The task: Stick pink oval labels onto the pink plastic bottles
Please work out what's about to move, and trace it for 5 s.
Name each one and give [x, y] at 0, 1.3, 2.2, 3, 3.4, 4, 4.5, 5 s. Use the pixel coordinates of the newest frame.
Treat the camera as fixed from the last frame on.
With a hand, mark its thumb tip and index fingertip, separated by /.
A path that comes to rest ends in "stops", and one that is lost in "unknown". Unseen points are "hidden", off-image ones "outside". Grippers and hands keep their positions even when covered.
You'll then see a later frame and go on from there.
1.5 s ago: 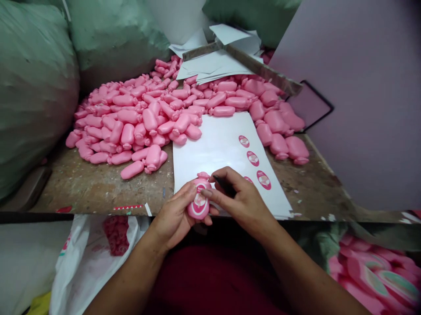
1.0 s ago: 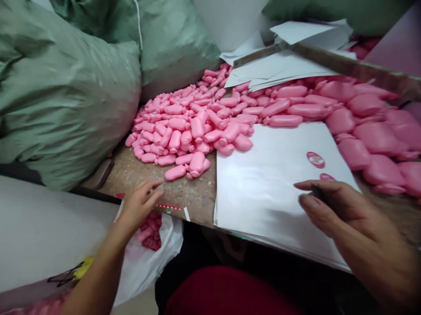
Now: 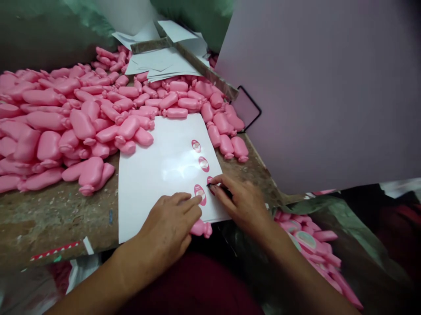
pink plastic bottle: [199, 228] [180, 195] [192, 215] [163, 196] [162, 216] [161, 217] [161, 217] [161, 212]
pink oval label: [200, 194] [200, 194] [199, 196] [210, 212] [149, 247] [154, 237] [153, 235] [157, 227]
left hand: [183, 228]/[198, 223] [186, 200]/[190, 190] [183, 217]/[199, 204] [181, 190]/[176, 180] [143, 184]/[175, 188] [138, 184]/[174, 187] [153, 187]/[174, 188] [180, 221]/[170, 187]
right hand: [214, 186]/[209, 184] [211, 186]/[206, 187] [210, 186]/[207, 186] [214, 189]/[225, 197] [168, 210]/[181, 217] [167, 207]/[179, 213] [165, 206]/[180, 211] [189, 189]/[196, 195]

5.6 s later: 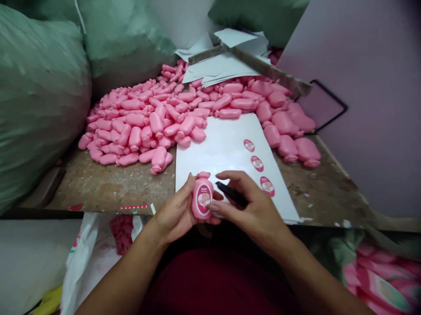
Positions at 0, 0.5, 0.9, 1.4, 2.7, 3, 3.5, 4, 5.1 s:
black pen-like tool: [230, 193] [234, 184] [220, 194] [264, 170] [285, 189] [283, 189] [284, 189] [280, 186] [292, 188]
pink plastic bottle: [202, 197] [190, 206] [194, 203] hidden hidden hidden hidden hidden hidden
pink plastic bottle: [159, 158] [159, 158] [159, 158] [159, 158] [257, 208] [258, 206] [259, 207] [260, 207] [243, 180]
pink oval label: [203, 199] [190, 209] [193, 207] hidden hidden hidden hidden hidden hidden
left hand: [196, 173]/[212, 178] [189, 181]/[202, 188] [197, 182]/[205, 188] [131, 196]/[131, 193] [244, 210]/[260, 200] [247, 210]/[266, 194] [246, 210]/[266, 195] [248, 211]/[267, 194] [249, 187]/[251, 175]
right hand: [209, 199]/[216, 180] [211, 184]/[215, 184] [198, 198]/[201, 193] [252, 172]/[248, 169] [277, 186]/[269, 183] [278, 186]/[271, 187] [279, 185]/[270, 187] [273, 184]/[268, 186] [274, 186]/[266, 180]

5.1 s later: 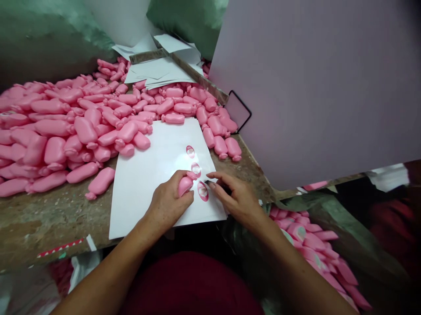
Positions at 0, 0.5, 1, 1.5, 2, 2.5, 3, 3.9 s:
black pen-like tool: [222, 185] [243, 185] [204, 193] [209, 184] [208, 187] [204, 192] [182, 207] [175, 198]
pink plastic bottle: [185, 185] [183, 183] [167, 205] [162, 200] hidden hidden hidden hidden
pink plastic bottle: [101, 182] [101, 182] [101, 182] [101, 182] [101, 182] [101, 182] [78, 197] [148, 209]
pink oval label: [203, 191] [220, 190] [184, 208] [185, 195] [189, 192] [182, 202] [164, 226] [157, 212]
left hand: [189, 192]/[191, 178] [191, 189]/[190, 177] [169, 186]/[175, 182] [152, 179]/[167, 179] [33, 272]/[43, 254] [103, 184]/[107, 170] [72, 186]/[64, 181] [129, 191]/[149, 185]
right hand: [209, 186]/[204, 180] [220, 187]/[222, 186] [182, 197]/[192, 178] [191, 186]/[197, 176] [188, 190]/[195, 176] [184, 194]/[187, 183] [161, 217]/[162, 206] [157, 202]/[160, 197]

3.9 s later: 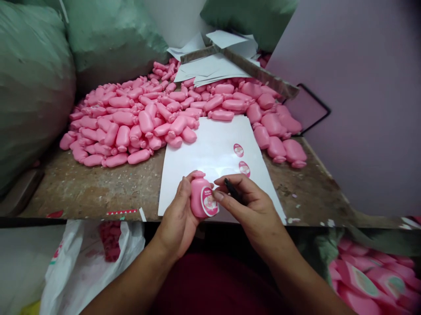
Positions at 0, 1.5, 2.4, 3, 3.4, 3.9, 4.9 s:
black pen-like tool: [233, 191] [231, 189] [232, 189] [231, 188] [232, 190] [234, 199] [241, 186]
pink plastic bottle: [201, 196] [202, 195] [205, 195] [203, 192] [202, 191] [201, 191] [210, 203]
left hand: [184, 176]/[201, 174] [188, 176]/[205, 173] [197, 180]/[205, 172] [205, 183]/[204, 171] [211, 186]/[203, 171] [215, 193]/[204, 173] [227, 230]/[216, 182]
right hand: [212, 191]/[215, 186] [210, 189]/[214, 187] [212, 188]/[215, 185] [212, 187]/[215, 184] [213, 189]/[213, 182] [219, 197]/[210, 182] [219, 185]/[221, 188]

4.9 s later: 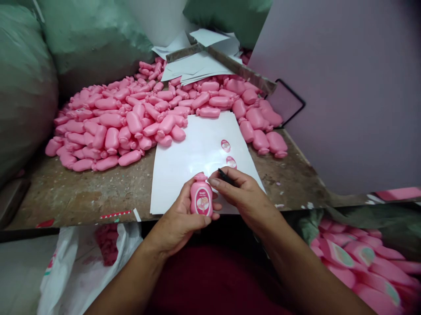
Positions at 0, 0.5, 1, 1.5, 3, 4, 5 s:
black pen-like tool: [227, 179] [230, 175] [259, 160] [276, 170] [249, 158] hidden [241, 171]
pink plastic bottle: [130, 157] [130, 157] [130, 157] [137, 156] [230, 170] [212, 148] [200, 173]
pink oval label: [203, 201] [193, 200] hidden hidden hidden hidden hidden
pink oval label: [231, 162] [231, 162] [231, 162] [231, 162] [233, 159] [245, 165] [219, 180]
left hand: [216, 221]/[205, 177] [195, 194]/[197, 180] [113, 186]/[115, 175] [134, 157]/[136, 152] [227, 176]/[235, 172] [229, 155]/[216, 146] [196, 156]/[201, 157]
right hand: [207, 179]/[210, 182] [214, 176]/[217, 177] [248, 163]/[244, 167] [273, 170]/[260, 171] [240, 155]/[236, 157] [251, 155]/[261, 166] [221, 174]/[224, 181]

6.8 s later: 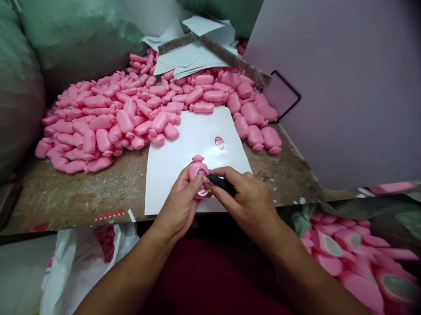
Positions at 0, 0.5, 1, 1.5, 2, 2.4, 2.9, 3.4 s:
black pen-like tool: [221, 184] [232, 179] [234, 167] [237, 150] [236, 137] [233, 138] [231, 138] [236, 145]
pink plastic bottle: [198, 177] [199, 181] [163, 200] hidden hidden hidden hidden hidden
pink plastic bottle: [99, 164] [99, 164] [99, 164] [94, 164] [167, 156] [222, 160] [222, 155] [224, 170]
pink oval label: [201, 182] [201, 183] [161, 204] hidden hidden hidden hidden hidden
left hand: [205, 169]/[204, 161] [219, 198]/[200, 162] [167, 212]/[170, 189] [102, 170]/[109, 161] [174, 156]/[165, 153] [208, 161]/[217, 161] [214, 161]/[227, 158] [213, 172]/[224, 173]
right hand: [209, 182]/[207, 174] [209, 180]/[213, 171] [214, 168]/[218, 169] [233, 153]/[232, 157] [230, 136]/[225, 138] [231, 137]/[225, 138] [230, 137]/[225, 140] [233, 143]/[225, 143]

